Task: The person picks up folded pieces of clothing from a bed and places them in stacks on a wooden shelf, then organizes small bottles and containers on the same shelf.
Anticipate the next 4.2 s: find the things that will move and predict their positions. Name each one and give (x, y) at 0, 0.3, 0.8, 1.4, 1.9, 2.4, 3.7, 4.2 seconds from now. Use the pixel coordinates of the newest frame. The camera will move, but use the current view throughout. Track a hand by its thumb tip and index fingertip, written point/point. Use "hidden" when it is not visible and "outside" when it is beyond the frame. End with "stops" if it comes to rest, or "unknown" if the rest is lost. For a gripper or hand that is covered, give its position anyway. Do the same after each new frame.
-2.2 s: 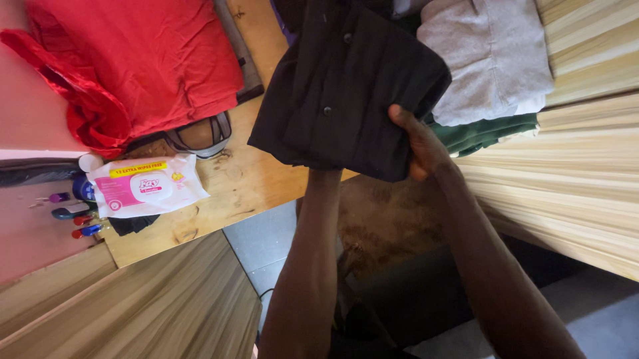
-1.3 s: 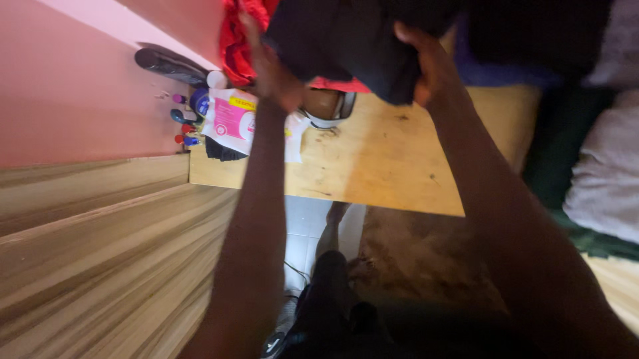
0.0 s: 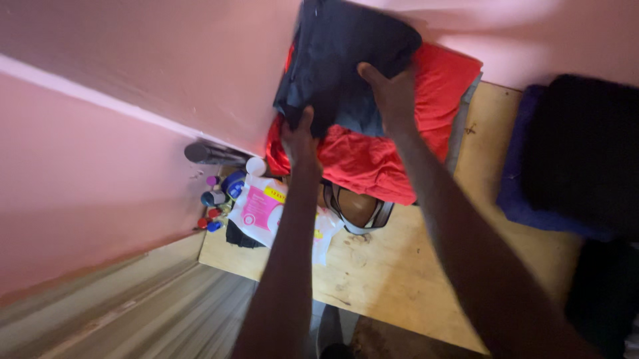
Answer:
folded black button shirt: (342, 65) (369, 62) stops
left hand: (308, 110)/(294, 110) (347, 117)/(299, 97) (388, 113)/(352, 77) (447, 193)/(416, 144) outside outside outside outside
right hand: (362, 68)/(398, 50) (359, 70)/(388, 24) (360, 77)/(370, 33) (485, 250)/(545, 224) outside outside outside outside

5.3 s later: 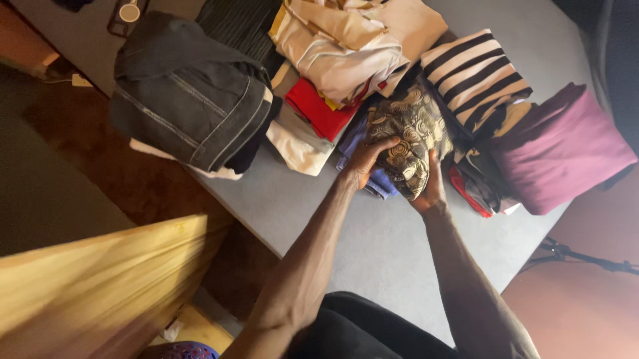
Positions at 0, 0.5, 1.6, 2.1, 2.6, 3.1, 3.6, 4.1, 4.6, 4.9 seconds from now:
folded brown swirl-patterned garment: (407, 138) (352, 196) outside outside outside outside outside outside outside outside
left hand: (396, 142)/(396, 133) (290, 216)/(285, 196) outside outside outside outside outside outside outside outside
right hand: (432, 150)/(404, 142) (383, 198)/(367, 187) outside outside outside outside outside outside outside outside

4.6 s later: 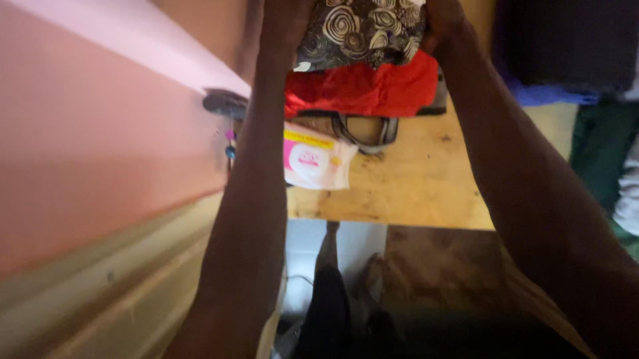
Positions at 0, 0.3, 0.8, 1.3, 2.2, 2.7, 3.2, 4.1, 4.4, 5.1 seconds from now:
folded brown swirl-patterned garment: (359, 30) (352, 15) (361, 36) (342, 126) stops
pink and white wipes pack: (315, 160) (315, 160) (315, 160) (315, 160) (315, 160) (315, 160) (315, 160) (315, 160) (310, 161) (317, 180)
small black cloth: (265, 151) (265, 151) (265, 151) (265, 151) (265, 151) (265, 151) (265, 151) (265, 151) (264, 167) (268, 165)
left hand: (323, 6)/outside (328, 17)/outside (318, 57)/(290, 20) (353, 37)/outside (354, 62)/(350, 28) (430, 149)/(406, 99) (401, 228)/(396, 209) (288, 181)/(277, 184) (289, 177)/(266, 184) (285, 174)/(283, 180)
right hand: outside (389, 0)/outside (372, 64)/(370, 50) (355, 46)/(374, 4) (376, 82)/(394, 46) (447, 170)/(487, 136) (504, 242)/(564, 214) (370, 214)/(391, 190) (342, 177)/(363, 154) (344, 188)/(345, 180)

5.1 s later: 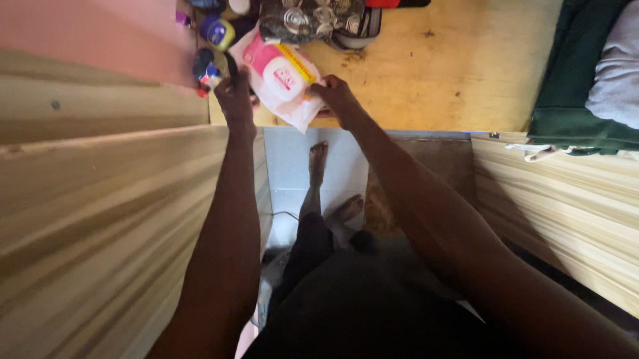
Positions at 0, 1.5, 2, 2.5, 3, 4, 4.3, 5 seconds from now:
pink and white wipes pack: (280, 78) (69, 136) stops
small black cloth: (234, 72) (66, 131) stops
teal-capped roll-on bottle: (205, 65) (205, 65) (205, 65) (205, 65) (205, 65) (165, 68) (164, 70) (155, 47)
bunch of small red- and blue-capped bottles: (205, 86) (193, 129) (195, 112) (196, 102) (180, 95) (180, 117) (186, 100) (172, 78)
left hand: (245, 70)/(245, 80) (193, 120)/(188, 134) (194, 115)/(194, 127) (195, 97)/(192, 109) (196, 94)/(193, 109) (177, 98)/(184, 98) (185, 86)/(186, 85) (167, 60)/(162, 61)
right hand: (309, 88)/(313, 85) (178, 103)/(141, 83) (179, 99)/(153, 93) (180, 103)/(154, 84) (182, 96)/(169, 84) (165, 67)/(144, 53) (165, 68)/(143, 50) (169, 64)/(155, 48)

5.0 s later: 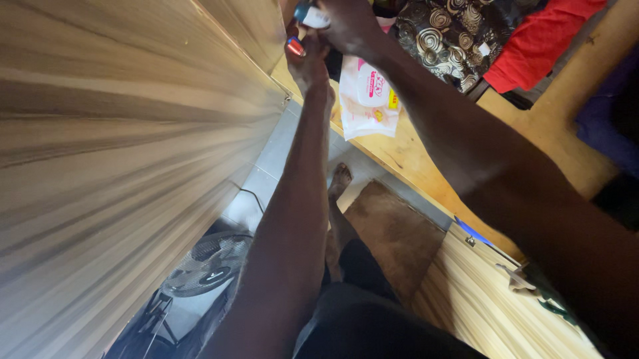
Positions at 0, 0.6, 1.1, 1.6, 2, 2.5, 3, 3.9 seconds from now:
teal-capped roll-on bottle: (313, 16) (364, 4) (362, 17) (388, 14) outside outside outside outside
small purple-capped bottle: outside outside outside outside outside outside outside (307, 22)
bunch of small red- and blue-capped bottles: (296, 47) (319, 21) (323, 40) (327, 65) (319, 64) (319, 66) (314, 64) (306, 67)
left hand: (311, 33)/(302, 29) (336, 23)/(319, 17) (341, 45)/(328, 35) (352, 66)/(337, 56) (342, 65)/(329, 53) (344, 67)/(329, 55) (337, 63)/(326, 52) (330, 60)/(316, 52)
right hand: (315, 39)/(314, 17) (352, 10)/(365, 5) (348, 40)/(365, 26) (365, 31)/(379, 16) (339, 13)/outside (337, 8)/outside (331, 36)/(352, 11) (329, 22)/(315, 10)

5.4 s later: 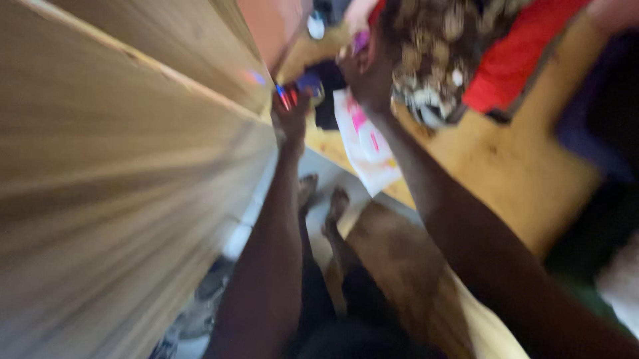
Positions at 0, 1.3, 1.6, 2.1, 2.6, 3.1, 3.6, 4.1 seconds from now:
blue-lidded jar: (310, 87) (310, 87) (310, 87) (314, 51) (321, 52) (322, 55) (317, 54) (315, 50)
small purple-capped bottle: (360, 43) (347, 11) (343, 16) (362, 14) stops
bunch of small red- and blue-capped bottles: (288, 97) (286, 98) (287, 102) (291, 74) (290, 71) (291, 74) (294, 86) (295, 96)
left hand: (308, 90)/(295, 84) (307, 91)/(295, 85) (308, 96)/(295, 89) (313, 76)/(301, 59) (311, 75)/(299, 55) (311, 67)/(294, 60) (317, 72)/(305, 71) (305, 90)/(305, 82)
right hand: (343, 51)/(357, 30) (345, 25)/(353, 15) (346, 34)/(357, 20) (333, 64)/(340, 43) (317, 74)/(327, 46) (314, 70)/(335, 45) (313, 67)/(326, 47) (321, 66)/(339, 50)

